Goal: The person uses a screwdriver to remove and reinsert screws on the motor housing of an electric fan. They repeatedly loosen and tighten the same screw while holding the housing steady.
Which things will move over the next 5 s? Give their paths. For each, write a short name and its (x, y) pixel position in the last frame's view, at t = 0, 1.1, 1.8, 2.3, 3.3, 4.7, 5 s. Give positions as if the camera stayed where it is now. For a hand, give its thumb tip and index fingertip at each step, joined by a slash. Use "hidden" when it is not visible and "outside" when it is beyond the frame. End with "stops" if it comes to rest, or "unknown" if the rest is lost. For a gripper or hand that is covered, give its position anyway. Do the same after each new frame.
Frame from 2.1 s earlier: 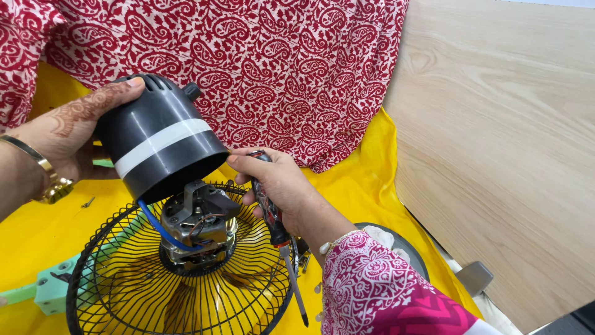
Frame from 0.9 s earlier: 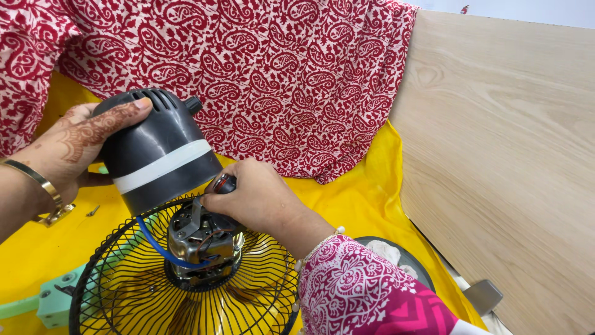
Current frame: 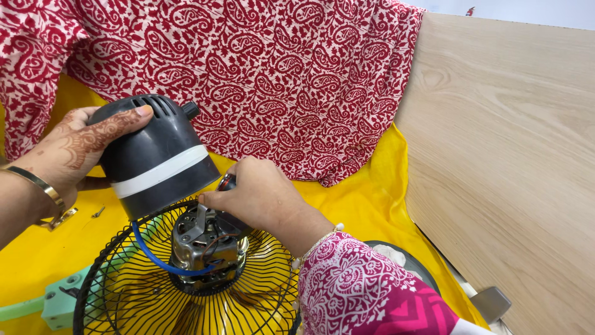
black motor housing with white stripe: (154, 154) (152, 167) (156, 168) (155, 168) (157, 171) stops
screwdriver with black and red handle: (229, 183) (265, 210) (199, 187) (201, 186) (195, 186) stops
left hand: (143, 116)/(149, 125) (154, 135)/(122, 114) (170, 157)/(133, 110) (171, 158)/(131, 108) (176, 158)/(137, 112) stops
right hand: (204, 204)/(230, 200) (204, 210)/(209, 200) (204, 208)/(213, 195) (206, 204)/(215, 190) (205, 205)/(213, 188) (202, 212)/(213, 193) (198, 211)/(205, 197)

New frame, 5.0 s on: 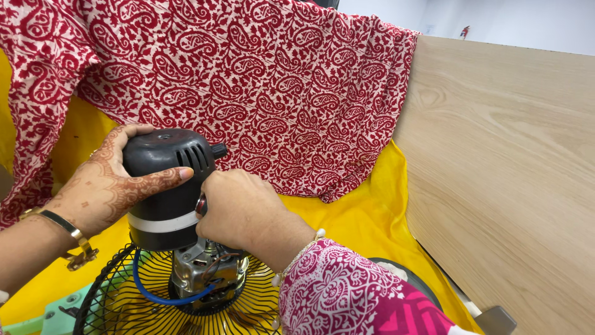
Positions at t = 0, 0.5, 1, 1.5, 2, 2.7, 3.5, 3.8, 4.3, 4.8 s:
small black box capacitor: hidden hidden hidden hidden hidden (240, 247) (244, 247) (245, 248) (251, 293) (251, 293)
right hand: (205, 225)/(212, 212) (204, 222)/(212, 208) (204, 227)/(203, 211) (204, 222)/(210, 206) (208, 228)/(203, 215) (207, 223)/(214, 209) (210, 214)/(219, 203) (203, 223)/(218, 208) (211, 216)/(221, 209) (214, 210)/(221, 206)

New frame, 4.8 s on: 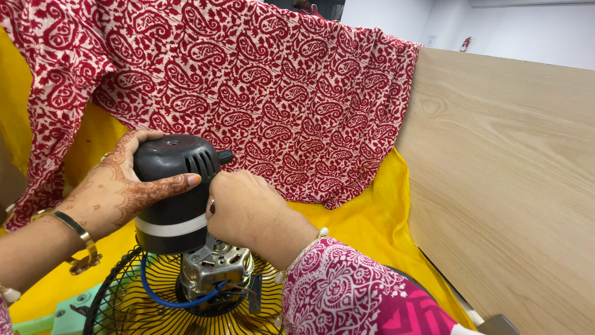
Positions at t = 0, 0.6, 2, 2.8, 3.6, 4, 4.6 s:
black motor housing with white stripe: (175, 194) (174, 194) (184, 185) (199, 231) (190, 240) (208, 236) (208, 259)
screwdriver with black and red handle: (212, 207) hidden hidden (313, 303) (317, 295) (319, 290) (315, 302)
thin black cord: hidden hidden hidden hidden hidden (154, 177) (132, 186)
left hand: (197, 184)/(161, 141) (195, 184)/(161, 142) (192, 172)/(146, 126) (183, 208)/(168, 174) (159, 180)/(161, 189) (133, 158)/(138, 168) (146, 161)/(149, 168)
right hand: (218, 216)/(225, 212) (206, 225)/(225, 219) (240, 210)/(241, 206) (251, 241)/(255, 241) (255, 242)/(257, 239) (255, 221)/(251, 214) (246, 247)/(211, 219)

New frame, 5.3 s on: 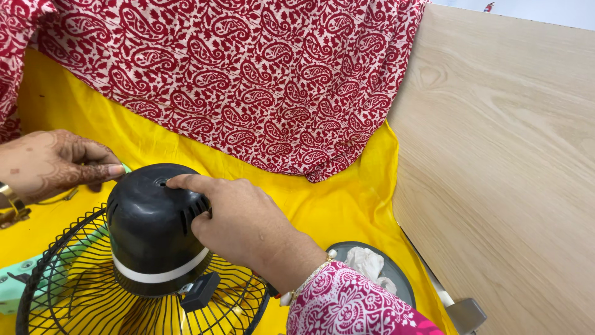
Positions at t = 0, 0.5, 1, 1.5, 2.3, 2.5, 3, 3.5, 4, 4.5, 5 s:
black motor housing with white stripe: (159, 228) (161, 219) (167, 213) (167, 220) (171, 223) (174, 226) (172, 226) (165, 215) (176, 211) stops
screwdriver with black and red handle: (271, 289) (271, 303) (268, 300) (276, 299) (275, 248) (271, 241) (333, 267) (344, 303) (345, 296) (346, 290) (347, 284)
thin black cord: (58, 200) (63, 188) stops
left hand: (116, 175)/(111, 177) (92, 183)/(96, 186) (108, 179)/(103, 159) (184, 220)/(167, 162) (188, 226)/(173, 170) (189, 226)/(175, 169) (196, 225)/(180, 172) (197, 216)/(180, 174) (202, 218)/(185, 171) (202, 220)/(184, 175) (201, 219)/(182, 174)
right hand: (201, 222)/(170, 184) (207, 233)/(175, 176) (204, 233)/(179, 169) (201, 241)/(176, 178) (204, 171)/(196, 161) (197, 168)/(188, 164) (300, 209)/(296, 208) (314, 253)/(312, 252) (307, 245)/(300, 237) (312, 234)/(314, 233) (312, 226)/(318, 226)

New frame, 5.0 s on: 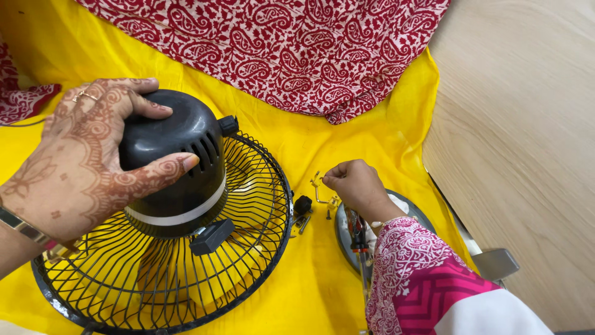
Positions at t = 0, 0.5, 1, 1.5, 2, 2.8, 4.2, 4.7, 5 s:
black motor housing with white stripe: (173, 162) (174, 157) (152, 137) (152, 137) (152, 137) (152, 137) (166, 180) stops
screwdriver with black and red handle: (361, 244) (354, 243) (361, 252) (375, 264) (356, 268) hidden (250, 186) stops
small screw with yellow piece: (316, 181) (310, 165) (313, 163) (331, 182) hidden hidden hidden hidden hidden
left hand: (185, 171)/(157, 114) (211, 134)/(196, 94) (313, 170)/(309, 139) (315, 181)/(306, 161) (302, 192)/(305, 185) (282, 151)/(286, 145) (160, 148)/(140, 111) (157, 143)/(140, 116) (158, 140)/(141, 115)
right hand: (325, 181)/(331, 180) (320, 169)/(322, 169) (318, 170)/(316, 168) (338, 185)/(343, 187) (317, 213)/(321, 203) (309, 205)/(311, 196) (128, 117)/(121, 104) (140, 122)/(132, 115) (143, 122)/(144, 111)

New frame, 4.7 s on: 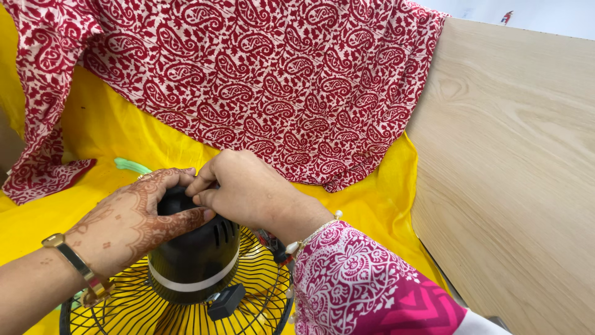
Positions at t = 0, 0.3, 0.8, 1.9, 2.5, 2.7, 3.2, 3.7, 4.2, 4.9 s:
screwdriver with black and red handle: (278, 251) (275, 248) (278, 181) (234, 116) (193, 94) (184, 88) (188, 91) (203, 94) (190, 90) (198, 95)
right hand: (203, 200)/(196, 194) (203, 200)/(202, 191) (246, 52)/(252, 76) outside outside (172, 1)/outside (151, 9)/outside outside outside (151, 5)/outside

